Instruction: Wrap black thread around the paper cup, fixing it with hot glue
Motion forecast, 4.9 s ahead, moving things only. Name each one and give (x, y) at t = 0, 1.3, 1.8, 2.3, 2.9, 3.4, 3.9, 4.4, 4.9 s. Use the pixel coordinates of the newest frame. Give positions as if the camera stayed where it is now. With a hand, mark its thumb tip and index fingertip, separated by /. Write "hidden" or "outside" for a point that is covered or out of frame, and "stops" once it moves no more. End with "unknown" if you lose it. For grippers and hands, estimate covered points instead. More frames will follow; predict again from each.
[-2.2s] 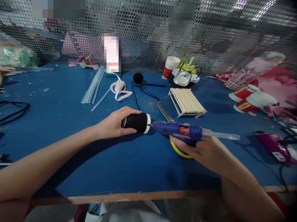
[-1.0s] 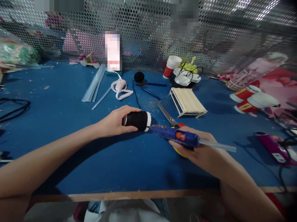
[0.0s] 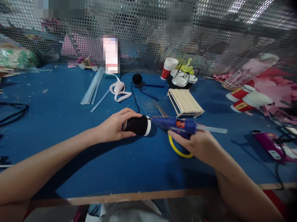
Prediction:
paper cup wrapped in black thread: (138, 125) (136, 122) (136, 121) (137, 124) (137, 126) (138, 125) (138, 127) (145, 137) (144, 134)
blue hot glue gun: (178, 125) (178, 129) (177, 132) (179, 126) (174, 119) (193, 95) (186, 96) (190, 101) (190, 101)
black thread strand: (136, 102) (136, 102) (136, 102) (136, 102) (136, 102) (136, 102) (136, 102) (143, 110) (162, 119)
left hand: (135, 134)/(143, 117) (136, 131)/(140, 113) (136, 128)/(139, 111) (135, 133)/(141, 114) (135, 134)/(142, 116) (136, 133)/(142, 116) (135, 136)/(144, 117) (137, 145)/(149, 130) (141, 139)/(143, 124)
right hand: (182, 134)/(169, 134) (176, 136)/(171, 136) (175, 137)/(170, 140) (175, 134)/(170, 134) (166, 127)/(174, 134) (187, 101)/(190, 106) (184, 96)/(188, 97) (148, 118)/(143, 124) (168, 106)/(167, 110)

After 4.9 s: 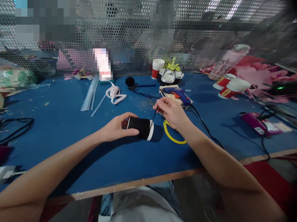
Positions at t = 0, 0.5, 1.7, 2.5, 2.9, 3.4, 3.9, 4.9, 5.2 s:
paper cup wrapped in black thread: (141, 128) (143, 133) (143, 128) (138, 118) (135, 118) (138, 124) (140, 127) (135, 120) (134, 117)
blue hot glue gun: (180, 96) (180, 96) (180, 96) (180, 96) (180, 96) (180, 96) (180, 96) (178, 93) (182, 87)
black thread strand: (155, 113) (154, 112) (144, 111) (145, 104) (139, 105) (140, 107) (138, 106) (132, 99) (132, 99)
left hand: (138, 132)/(139, 120) (140, 141)/(142, 125) (140, 138)/(140, 118) (137, 128)/(133, 111) (136, 124)/(135, 111) (140, 133)/(140, 115) (141, 137)/(143, 115) (135, 129)/(136, 113) (132, 124)/(134, 109)
right hand: (157, 101)/(158, 104) (153, 104)/(155, 108) (145, 116)/(149, 119) (149, 111)/(149, 118) (147, 120)/(147, 124) (146, 116)/(148, 119) (148, 108)/(137, 115) (179, 98)/(180, 97) (176, 97)/(177, 95)

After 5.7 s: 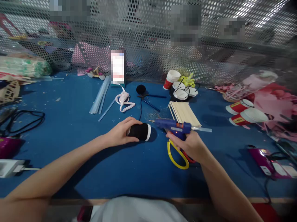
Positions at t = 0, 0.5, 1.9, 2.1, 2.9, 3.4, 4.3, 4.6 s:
blue hot glue gun: (175, 127) (175, 134) (174, 138) (174, 137) (172, 134) (171, 132) (172, 140) (171, 140)
right hand: (169, 134)/(169, 136) (168, 141)/(176, 150) (167, 145)/(174, 150) (168, 143)/(171, 146) (167, 141)/(178, 152) (167, 139)/(176, 148) (167, 147)/(173, 151) (167, 148)/(171, 151)

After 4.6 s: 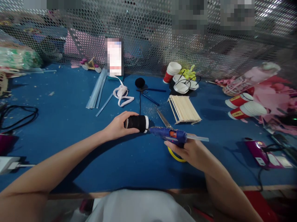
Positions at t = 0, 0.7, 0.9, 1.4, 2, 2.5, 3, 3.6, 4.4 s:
paper cup wrapped in black thread: (137, 123) (138, 127) (139, 128) (139, 127) (138, 122) (143, 129) (145, 126) (148, 128) (140, 131)
blue hot glue gun: (171, 134) (174, 129) (173, 127) (175, 121) (189, 103) (194, 108) stops
black thread strand: (141, 105) (141, 105) (141, 105) (141, 105) (141, 105) (141, 105) (149, 110) (163, 114) (156, 116)
left hand: (138, 130)/(138, 116) (139, 136)/(142, 119) (139, 137)/(143, 121) (139, 136)/(142, 120) (138, 130)/(138, 113) (142, 140)/(144, 116) (143, 137)/(146, 118) (148, 132)/(148, 121) (139, 141)/(141, 122)
right hand: (166, 142)/(171, 145) (168, 137)/(176, 145) (167, 135)/(177, 145) (167, 130)/(169, 130) (187, 106)/(193, 106) (164, 119)/(159, 119) (155, 123)/(156, 126) (162, 112)/(161, 109) (156, 118)/(154, 116)

